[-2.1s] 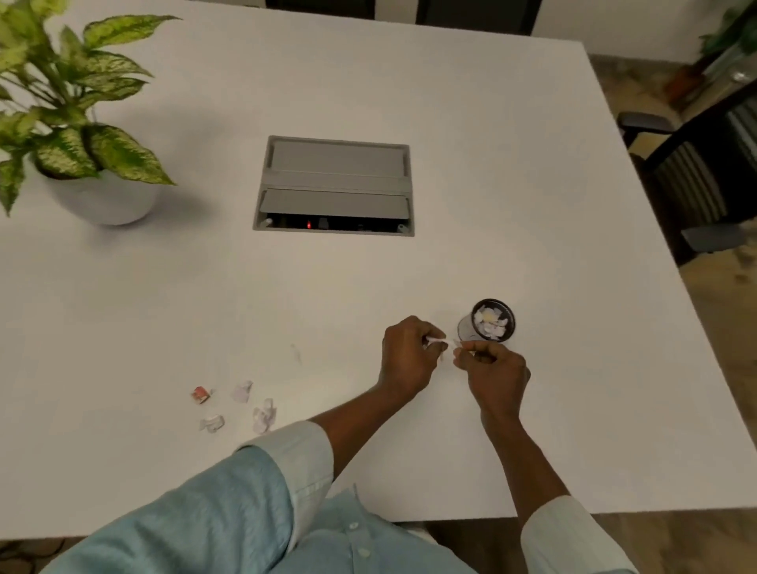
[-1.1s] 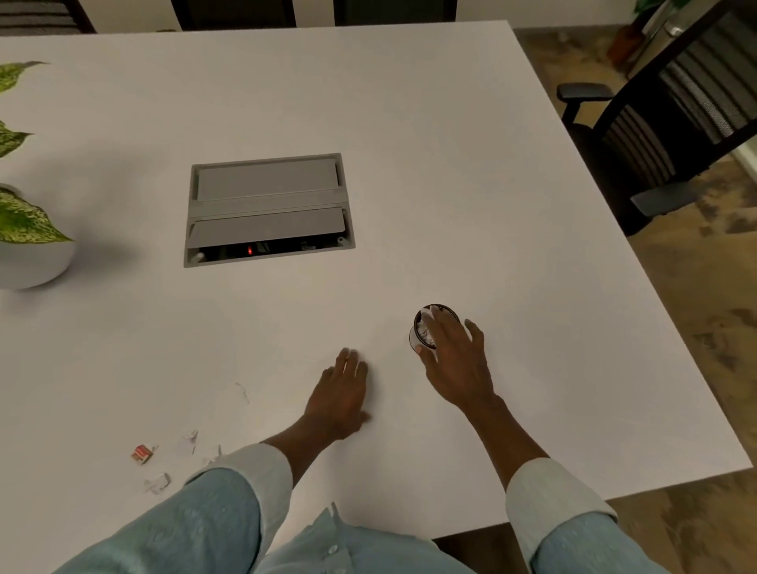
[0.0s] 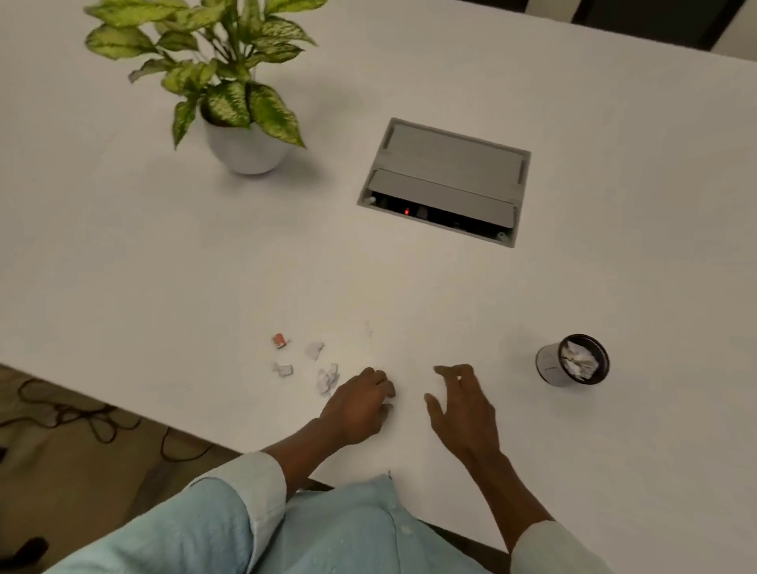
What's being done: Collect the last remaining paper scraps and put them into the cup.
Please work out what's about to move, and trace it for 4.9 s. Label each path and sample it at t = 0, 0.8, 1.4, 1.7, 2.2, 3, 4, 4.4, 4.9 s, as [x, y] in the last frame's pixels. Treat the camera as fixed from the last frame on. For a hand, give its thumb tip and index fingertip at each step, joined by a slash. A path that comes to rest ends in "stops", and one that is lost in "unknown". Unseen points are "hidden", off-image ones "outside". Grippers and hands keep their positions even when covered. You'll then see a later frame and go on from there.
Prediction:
large crumpled white paper scrap: [328, 379] [328, 379] [354, 385] [367, 389] [446, 393] [610, 366] hidden hidden hidden
thin white paper scrap: [315, 350] [315, 350] [325, 346] [326, 344] [417, 368] [588, 358] hidden hidden hidden
left hand: [386, 402]/[389, 391] [301, 393]/[289, 327] [315, 360]/[321, 354] [312, 361]/[317, 367] [420, 367]/[417, 368] [590, 351]/[587, 351] [454, 413]/[460, 365] [411, 400]/[404, 386] [306, 392]/[276, 362]
right hand: [429, 396]/[438, 370] [316, 419]/[324, 361] [335, 388]/[330, 390] [354, 392]/[352, 387] [443, 387]/[445, 384] [616, 363]/[615, 358] [567, 365]/[573, 352] [496, 382]/[496, 367] [390, 372]/[391, 347]

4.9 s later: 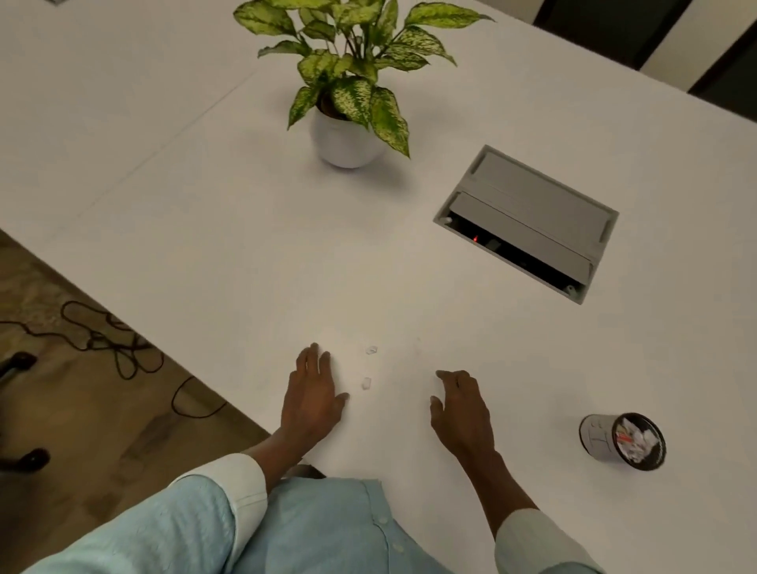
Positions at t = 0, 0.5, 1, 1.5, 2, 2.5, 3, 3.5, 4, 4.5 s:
folded white paper scrap: hidden hidden hidden hidden [387, 380] [566, 432] [650, 440] hidden hidden hidden
pair of small white paper bits: [368, 367] [368, 367] [396, 385] [427, 406] [463, 429] [593, 460] [663, 454] hidden hidden hidden
left hand: [347, 393]/[325, 355] [329, 383]/[333, 368] [323, 382]/[333, 382] [324, 394]/[332, 389] [387, 390]/[394, 382] [569, 439]/[573, 434] [651, 444]/[652, 438] [554, 443]/[562, 416] [447, 480]/[461, 415] [430, 475]/[458, 414]
right hand: [435, 398]/[440, 372] [386, 373]/[400, 332] [363, 380]/[367, 353] [385, 400]/[373, 396] [463, 427]/[465, 429] [603, 462]/[612, 458] [672, 461]/[672, 457] [673, 464]/[668, 437] [615, 452]/[628, 432] [611, 465]/[624, 447]

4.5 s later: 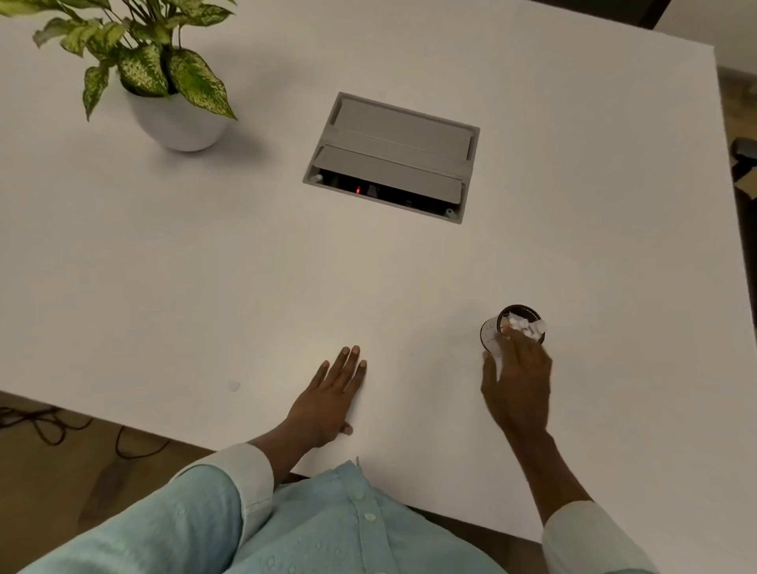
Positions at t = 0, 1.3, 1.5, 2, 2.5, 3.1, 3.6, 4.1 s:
tiny white paper bit: [234, 386] hidden hidden [367, 368] [416, 367] [534, 335] hidden hidden
left hand: [351, 424]/[361, 359] [226, 401]/[242, 390] [246, 383]/[262, 376] [358, 376]/[358, 359] [407, 367]/[404, 353] [369, 394]/[375, 333] stops
right hand: [494, 356]/[503, 337] [361, 440]/[370, 393] [362, 435]/[369, 397] [361, 373]/[369, 361] [421, 369]/[424, 363] [537, 343]/[537, 326] [490, 339]/[519, 314] [488, 336]/[513, 320]

